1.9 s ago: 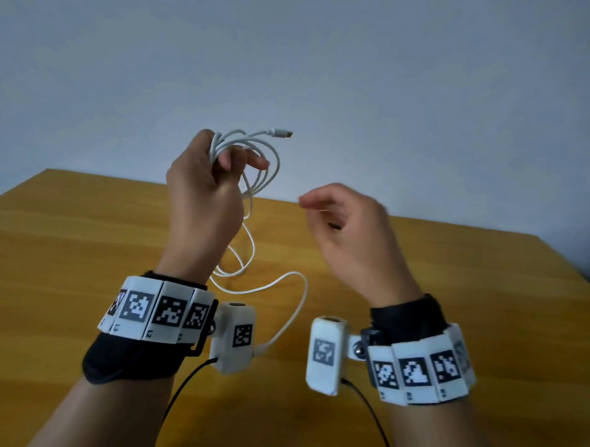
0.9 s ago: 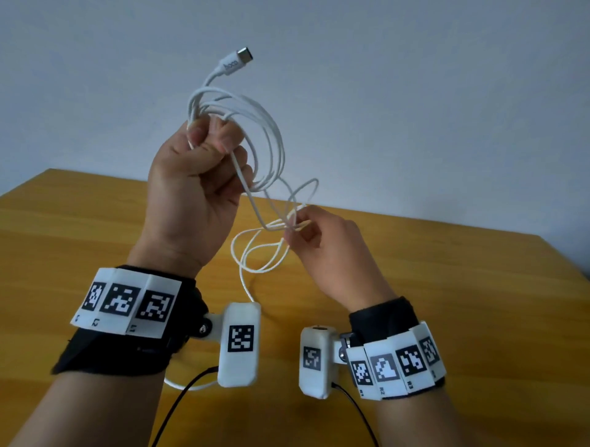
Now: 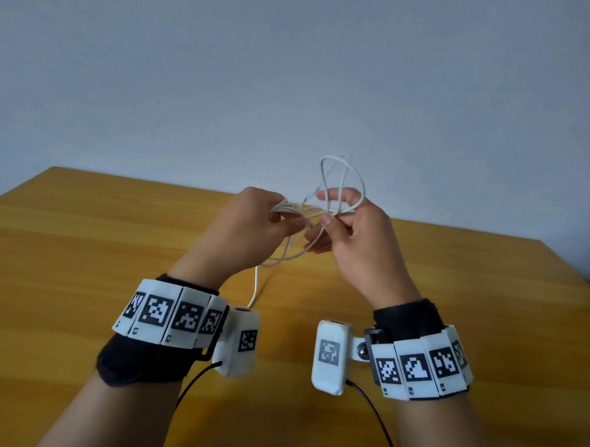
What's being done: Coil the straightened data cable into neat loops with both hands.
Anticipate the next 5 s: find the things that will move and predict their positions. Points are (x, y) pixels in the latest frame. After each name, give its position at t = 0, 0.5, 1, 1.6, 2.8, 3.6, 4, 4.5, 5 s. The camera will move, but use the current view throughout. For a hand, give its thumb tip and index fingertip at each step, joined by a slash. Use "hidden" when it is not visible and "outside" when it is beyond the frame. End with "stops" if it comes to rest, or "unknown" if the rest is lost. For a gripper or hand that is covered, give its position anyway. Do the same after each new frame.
white data cable: (309, 210) (282, 183) (287, 181) (294, 219) (287, 205) (272, 191) (275, 191) (291, 194) (272, 196)
left hand: (305, 218)/(297, 231) (226, 157)/(226, 166) (230, 156)/(232, 167) (275, 190)/(274, 195) (240, 172)/(238, 180) (193, 151)/(195, 161) (168, 149)/(169, 154) (231, 159)/(231, 171) (213, 159)/(213, 170)
right hand: (325, 214)/(318, 199) (404, 225)/(415, 202) (414, 234)/(410, 225) (345, 211)/(339, 220) (386, 242)/(372, 223) (367, 224)/(360, 244) (445, 248)/(432, 246) (357, 220)/(351, 217) (320, 226)/(316, 254)

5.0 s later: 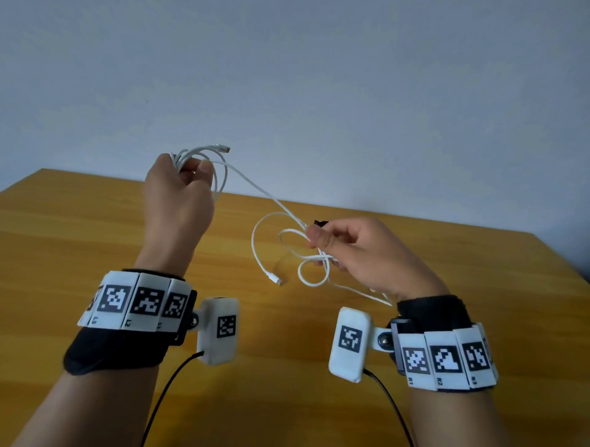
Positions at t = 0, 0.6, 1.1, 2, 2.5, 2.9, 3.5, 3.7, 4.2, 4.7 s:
white data cable: (263, 194) (274, 192) (263, 180) (262, 177) (275, 182) (255, 200) (294, 216) (286, 201) (261, 194) (299, 213)
left hand: (202, 157)/(202, 168) (151, 142)/(153, 151) (208, 150)/(205, 167) (215, 156)/(216, 163) (108, 138)/(115, 144) (127, 137)/(133, 149) (274, 175)/(283, 182) (256, 171)/(277, 176) (214, 149)/(230, 147) (282, 188)/(297, 180)
right hand: (310, 222)/(308, 251) (417, 220)/(406, 233) (352, 195)/(367, 178) (334, 218)/(334, 229) (446, 233)/(421, 250) (459, 232)/(425, 253) (357, 170)/(354, 187) (272, 213)/(282, 209) (340, 222)/(341, 254) (315, 196)/(310, 205)

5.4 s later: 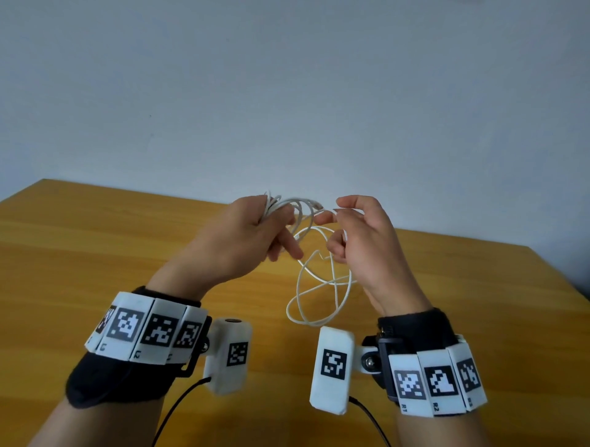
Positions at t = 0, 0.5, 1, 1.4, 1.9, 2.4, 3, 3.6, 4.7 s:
white data cable: (309, 235) (307, 244) (290, 245) (280, 226) (275, 210) (230, 184) (302, 238) (285, 225) (232, 181)
left hand: (292, 205)/(295, 237) (298, 221)/(289, 262) (309, 190)/(327, 243) (298, 198)/(298, 231) (256, 178)/(263, 200) (184, 144)/(190, 151) (308, 236)/(292, 260) (309, 209)/(289, 245) (193, 128)/(208, 164)
right hand: (343, 214)/(336, 204) (324, 205)/(324, 195) (301, 212)/(310, 209) (295, 227)/(307, 211) (264, 231)/(278, 227) (274, 265)/(300, 295) (318, 215)/(312, 244) (293, 244)/(301, 214) (317, 251)/(318, 281)

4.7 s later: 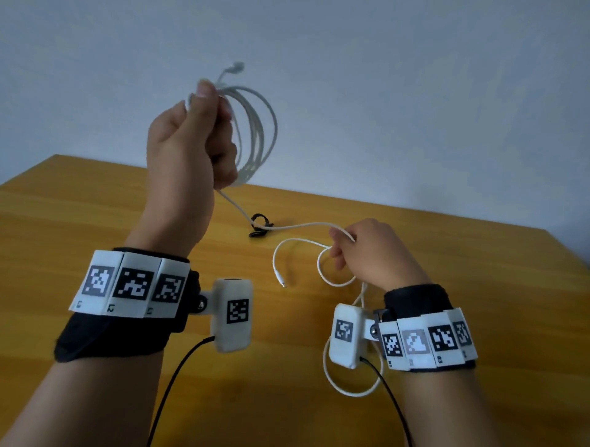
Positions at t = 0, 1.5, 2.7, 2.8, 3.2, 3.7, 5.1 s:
white data cable: (247, 152) (314, 186) (262, 161) (286, 185) (304, 187) (278, 173) (296, 199)
left hand: (209, 92)/(225, 130) (329, 173)/(305, 210) (254, 127)/(259, 156) (286, 160)/(278, 189) (328, 183)/(315, 224) (310, 167)/(293, 202) (295, 174)/(276, 206)
right hand: (331, 227)/(331, 257) (305, 205)/(292, 229) (350, 226)/(364, 241) (351, 215)/(359, 235) (333, 186)/(317, 203) (306, 198)/(293, 231) (354, 215)/(353, 227)

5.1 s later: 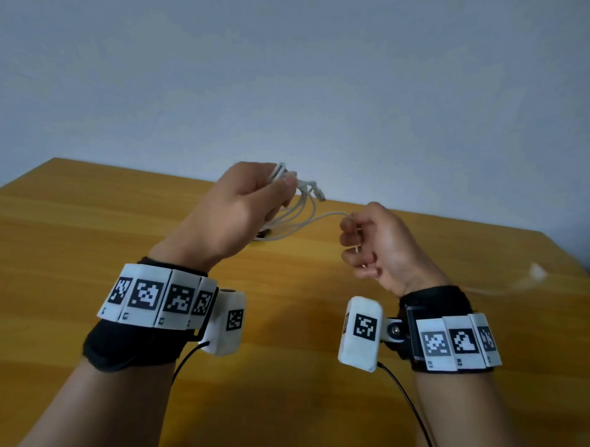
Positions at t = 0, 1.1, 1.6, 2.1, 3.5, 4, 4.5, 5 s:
white data cable: (293, 203) (269, 185) (248, 166) (248, 146) (268, 187) (269, 195) (261, 183) (264, 175)
left hand: (292, 178)/(273, 210) (327, 181)/(316, 221) (283, 163)/(280, 178) (208, 113)/(232, 129) (307, 210)/(281, 227) (315, 210)/(305, 240) (311, 192)/(287, 226) (291, 186)/(286, 207)
right hand: (351, 218)/(351, 231) (325, 202)/(306, 180) (281, 218)/(279, 220) (298, 227)/(312, 263) (339, 213)/(320, 206) (316, 208)/(317, 202) (298, 215)/(282, 211) (275, 232)/(284, 247)

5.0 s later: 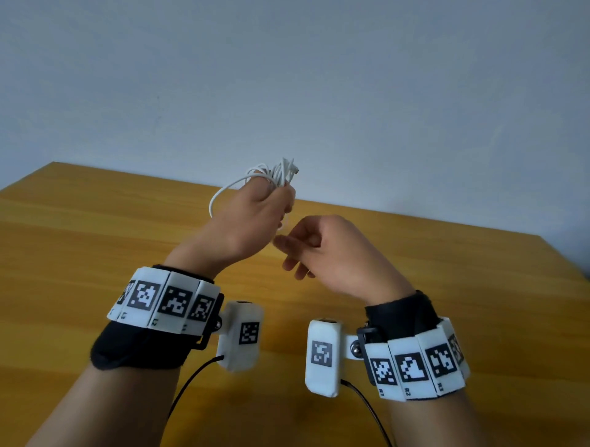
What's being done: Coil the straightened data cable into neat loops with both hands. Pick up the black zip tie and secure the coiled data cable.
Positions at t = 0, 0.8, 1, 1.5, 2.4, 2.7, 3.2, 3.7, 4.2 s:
white data cable: (263, 180) (287, 261) (293, 240) (309, 201) (305, 207) (305, 208) (310, 208) (288, 207) (266, 188)
left hand: (290, 191)/(284, 212) (291, 243)/(281, 248) (296, 214)/(295, 230) (305, 188)/(305, 199) (285, 167)/(305, 196) (282, 161)/(301, 200) (285, 170)/(305, 205) (269, 186)/(275, 214) (232, 164)/(246, 189)
right hand: (274, 236)/(283, 251) (293, 247)/(278, 224) (301, 231)/(292, 216) (333, 184)/(326, 192) (315, 201)/(318, 213) (316, 202)/(318, 215) (327, 204)/(331, 209) (297, 202)/(304, 213) (265, 173)/(273, 191)

